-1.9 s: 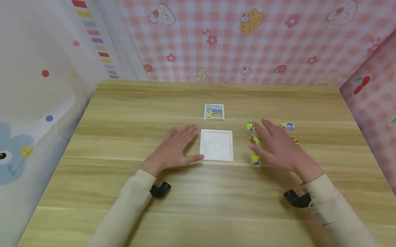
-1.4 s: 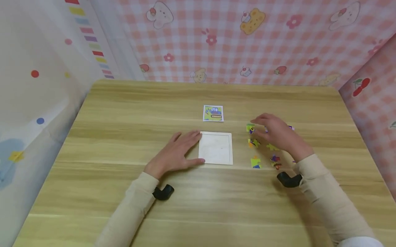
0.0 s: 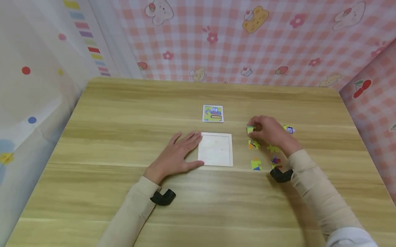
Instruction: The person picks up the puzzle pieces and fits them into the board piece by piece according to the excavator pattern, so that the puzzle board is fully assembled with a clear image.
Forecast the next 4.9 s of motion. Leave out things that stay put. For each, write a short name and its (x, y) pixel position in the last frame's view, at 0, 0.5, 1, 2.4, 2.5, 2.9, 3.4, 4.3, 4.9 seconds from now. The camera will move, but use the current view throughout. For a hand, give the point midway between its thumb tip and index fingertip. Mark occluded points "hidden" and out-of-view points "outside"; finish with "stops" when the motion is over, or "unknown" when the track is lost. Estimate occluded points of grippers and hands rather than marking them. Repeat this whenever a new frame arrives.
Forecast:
green corner puzzle piece with excavator arm joint: (251, 130) (238, 135) (215, 143) (207, 142) stops
right hand: (245, 131) (236, 131) (216, 138) (206, 139) (205, 141) (203, 142) (202, 142) (202, 138) (232, 130)

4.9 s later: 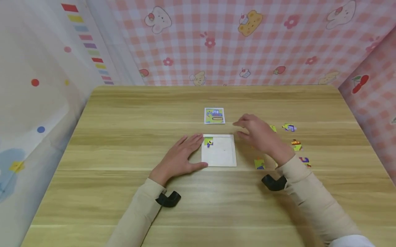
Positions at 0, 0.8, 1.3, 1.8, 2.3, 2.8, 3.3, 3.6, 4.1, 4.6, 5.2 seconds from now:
green puzzle piece with cab window: (290, 128) (290, 128) (288, 126) (289, 126) (288, 119) (241, 126) (220, 140) stops
right hand: (233, 130) (284, 121) (281, 126) (282, 126) (283, 119) (239, 126) (218, 137) (216, 139) stops

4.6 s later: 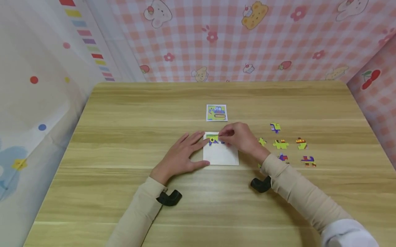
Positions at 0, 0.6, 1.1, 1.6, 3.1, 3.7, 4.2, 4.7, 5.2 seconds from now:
green corner puzzle piece with purple cab rear: (275, 128) (275, 128) (275, 128) (275, 128) (276, 125) (271, 123) (232, 136) (229, 139) (229, 139)
right hand: (217, 137) (217, 139) (216, 139) (219, 130) (269, 126) (264, 121) (231, 133) (226, 136) (226, 136)

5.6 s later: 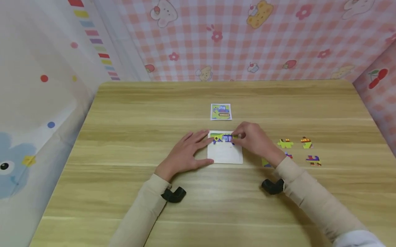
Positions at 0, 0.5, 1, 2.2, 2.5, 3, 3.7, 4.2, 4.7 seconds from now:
green puzzle piece with orange bucket: hidden hidden (264, 141) (259, 138) (248, 133) (218, 144) (215, 145) stops
right hand: (229, 137) (231, 133) (259, 132) (253, 136) (243, 132) (215, 142) (210, 144) (211, 146) (213, 148)

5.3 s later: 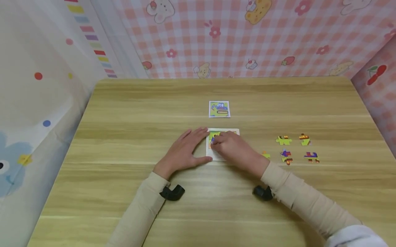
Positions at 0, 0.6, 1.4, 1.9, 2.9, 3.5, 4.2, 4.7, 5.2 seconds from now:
right hand: (213, 146) (213, 145) (214, 147) (214, 145) (271, 120) (276, 139) (277, 136) (297, 134) (297, 137)

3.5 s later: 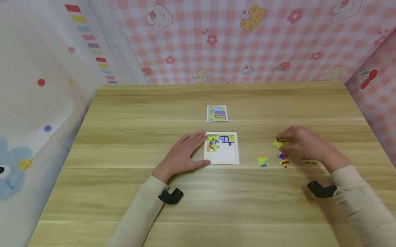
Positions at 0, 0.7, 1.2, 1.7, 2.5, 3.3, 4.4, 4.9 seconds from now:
green puzzle piece with red-orange stripes: (300, 142) (300, 142) (300, 142) (301, 141) (301, 141) (271, 128) (221, 144) (219, 145)
right hand: (273, 142) (274, 139) (293, 137) (293, 140) (294, 140) (267, 127) (218, 142) (218, 143)

